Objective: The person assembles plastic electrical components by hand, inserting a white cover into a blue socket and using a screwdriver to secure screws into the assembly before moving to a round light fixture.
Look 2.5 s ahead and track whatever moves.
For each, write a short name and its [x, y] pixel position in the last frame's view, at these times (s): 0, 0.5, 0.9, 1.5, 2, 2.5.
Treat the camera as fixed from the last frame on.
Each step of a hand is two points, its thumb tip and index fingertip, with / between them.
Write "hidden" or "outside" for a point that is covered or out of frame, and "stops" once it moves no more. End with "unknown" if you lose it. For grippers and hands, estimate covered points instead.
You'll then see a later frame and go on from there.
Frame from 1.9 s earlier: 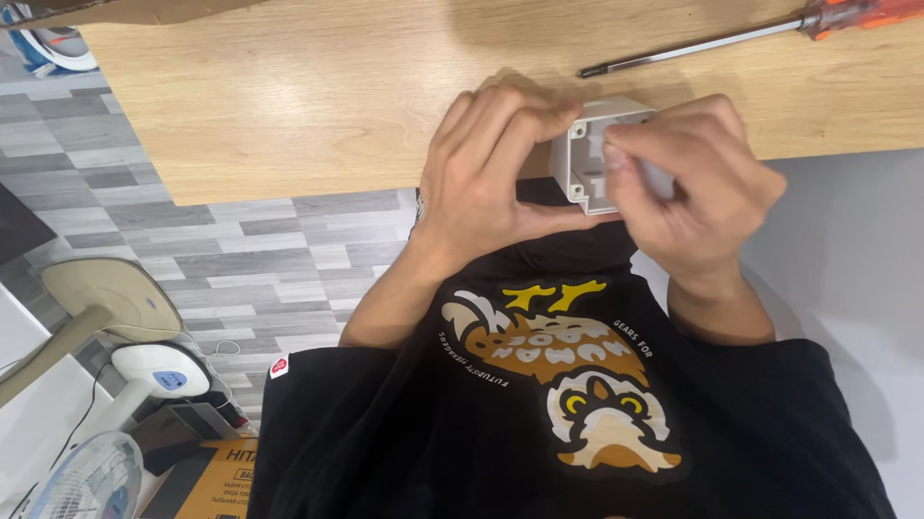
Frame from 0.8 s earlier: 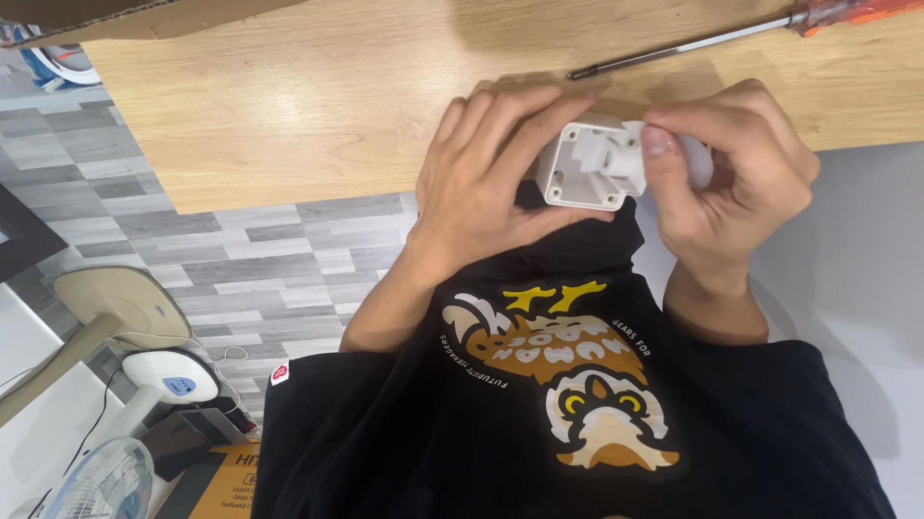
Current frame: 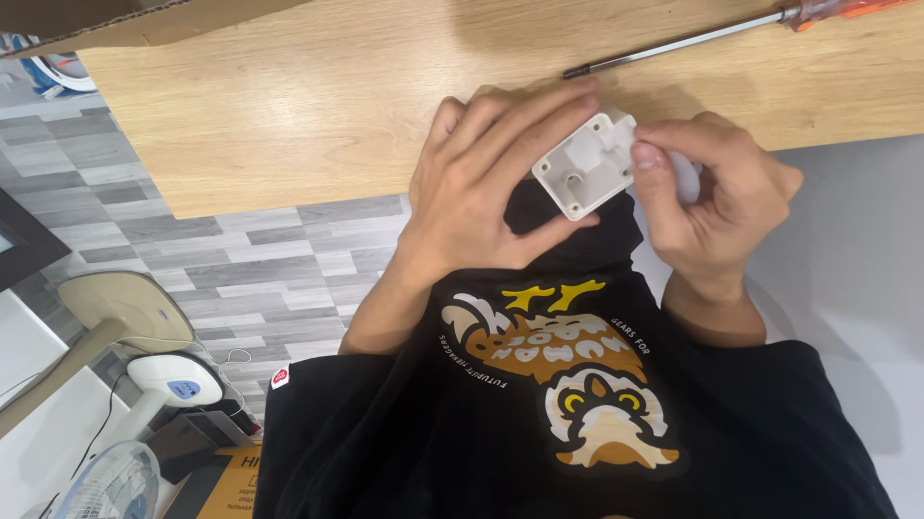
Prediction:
white semicircular plastic piece: [681, 173] [647, 192] [636, 190] [627, 188] stops
left hand: [606, 213]/[589, 102] [605, 208]/[582, 92] [603, 205]/[574, 110] [605, 192]/[571, 113] stops
right hand: [645, 136]/[648, 138] [609, 162]/[608, 155] [597, 156]/[594, 150] [588, 153]/[588, 149] stops

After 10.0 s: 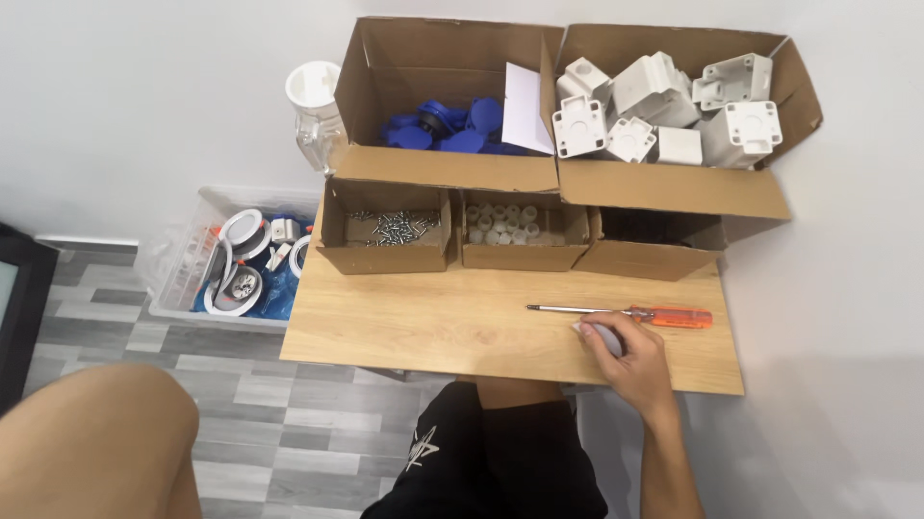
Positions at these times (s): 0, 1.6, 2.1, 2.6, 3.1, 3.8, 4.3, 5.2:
white semicircular plastic piece: [603, 336] [568, 326] [577, 338] [579, 343] [581, 349] hidden hidden hidden
white socket with blue lid: [284, 231] [284, 231] [284, 231] [289, 236] [267, 223] [438, 351] [504, 341] [505, 334]
white plastic gland nut: hidden hidden hidden hidden hidden [422, 350] [492, 340] [495, 330]
right hand: [583, 328]/[580, 320] [580, 311]/[582, 310] [584, 319]/[588, 314] [588, 344]/[600, 333] [565, 342]/[575, 326] [519, 381]/[528, 338] [508, 369]/[516, 318] [508, 364]/[520, 315]

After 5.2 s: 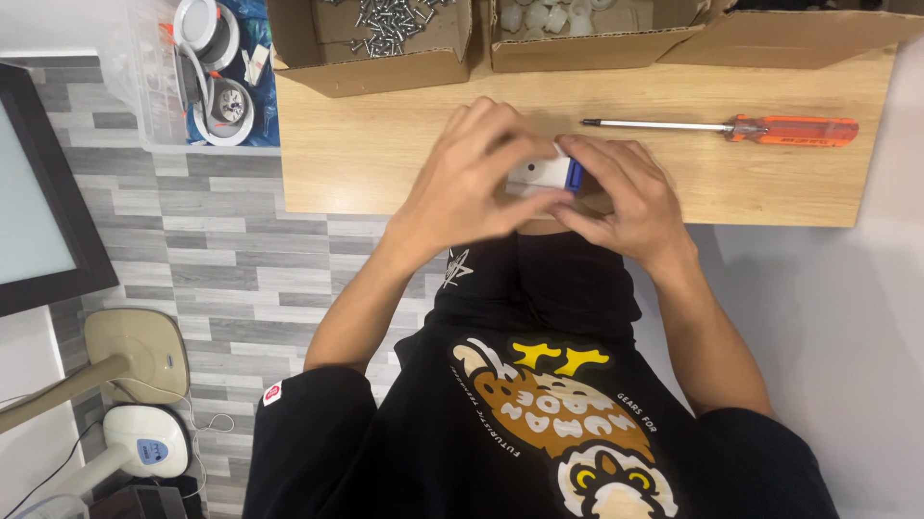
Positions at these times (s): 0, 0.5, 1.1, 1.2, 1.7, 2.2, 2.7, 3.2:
orange-handled screwdriver: [728, 128] [728, 128] [728, 128] [728, 128] [728, 128] [727, 132] [753, 182] [706, 230]
left hand: [559, 189]/[559, 155] [565, 187]/[550, 142] [548, 181]/[532, 153] [555, 178]/[528, 144] [547, 57]/[517, 32] [575, 226]/[567, 165] [561, 193]/[564, 147] [560, 189]/[560, 145]
right hand: [545, 201]/[565, 139] [541, 201]/[568, 142] [536, 200]/[566, 141] [536, 199]/[565, 141] [539, 199]/[568, 142] [748, 150]/[786, 111] [785, 209]/[821, 199] [763, 251]/[772, 234]

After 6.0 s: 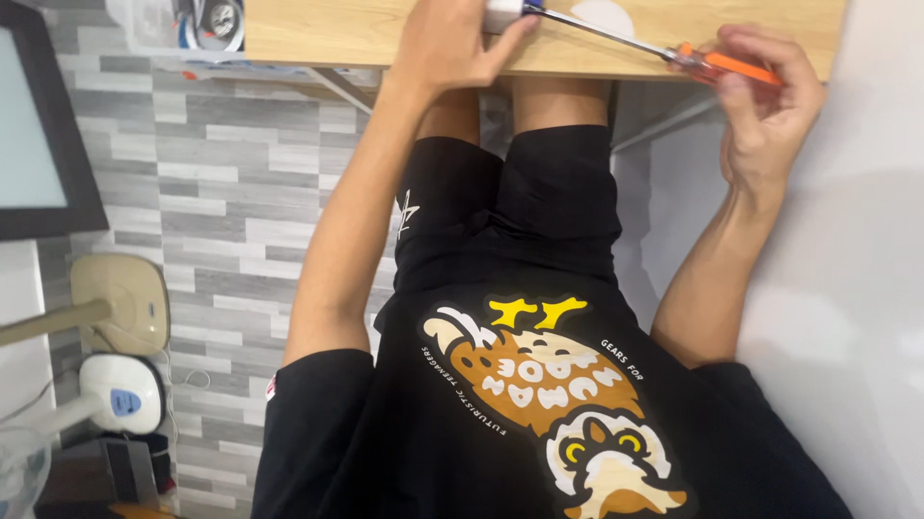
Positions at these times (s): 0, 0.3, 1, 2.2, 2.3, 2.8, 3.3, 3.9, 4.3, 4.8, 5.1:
white socket with blue lid: [510, 9] [507, 0] outside outside outside outside outside outside outside outside outside
orange-handled screwdriver: [674, 56] [678, 52] [671, 65] [681, 94] [677, 90] [672, 98] [691, 105] [724, 90] [714, 83] [692, 97] [680, 107]
small metal screw: hidden [535, 8] [527, 32] [534, 75] [529, 73] [521, 86] [522, 6] hidden hidden hidden hidden
right hand: [729, 63]/[733, 47] [725, 55]/[734, 54] [707, 82]/[737, 69] [714, 113]/[743, 94] [732, 94]/[743, 73] [725, 99]/[748, 74] [764, 107]/[760, 103] [787, 107]/[794, 92] [790, 93]/[804, 79] [775, 95]/[789, 86] [765, 101]/[778, 93]

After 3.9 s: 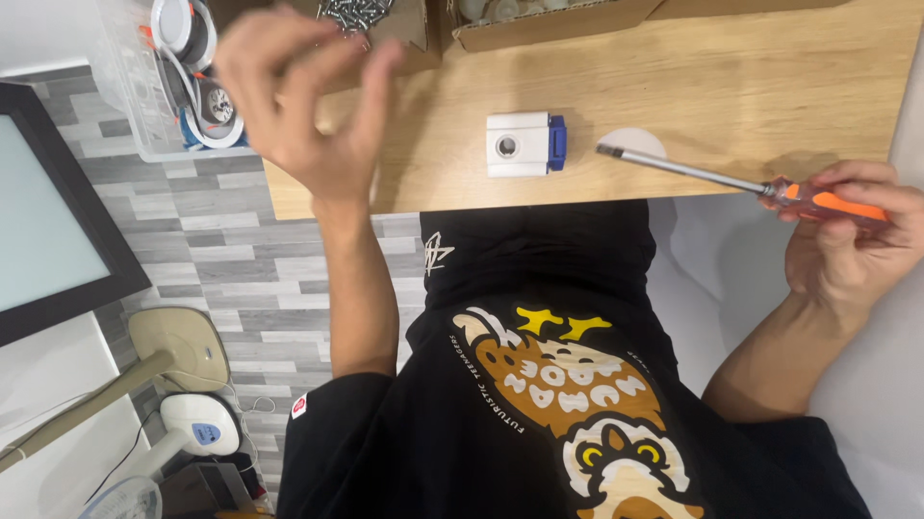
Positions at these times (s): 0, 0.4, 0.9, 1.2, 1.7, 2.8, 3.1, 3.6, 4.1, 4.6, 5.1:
white socket with blue lid: [524, 144] [527, 145] [525, 154] [520, 159] [523, 166] [547, 147] [546, 146] [529, 159] [519, 166] [521, 165] [517, 175]
orange-handled screwdriver: [767, 190] [755, 179] [731, 186] [718, 196] [704, 206] [773, 156] [787, 145] [745, 171] [706, 200] stops
left hand: [399, 42]/[368, 49] [566, 183]/[535, 113] [536, 173]/[537, 155] [528, 182]/[546, 155] [524, 188]/[547, 159] [550, 175]/[569, 139] [557, 180]/[567, 135] [538, 184]/[560, 143] [530, 191]/[548, 158] [534, 191]/[550, 158] [537, 196]/[548, 163]
right hand: [839, 224]/[844, 195] [841, 206]/[856, 182] [824, 199]/[837, 181] [812, 205]/[826, 188] [762, 213]/[761, 198] unknown

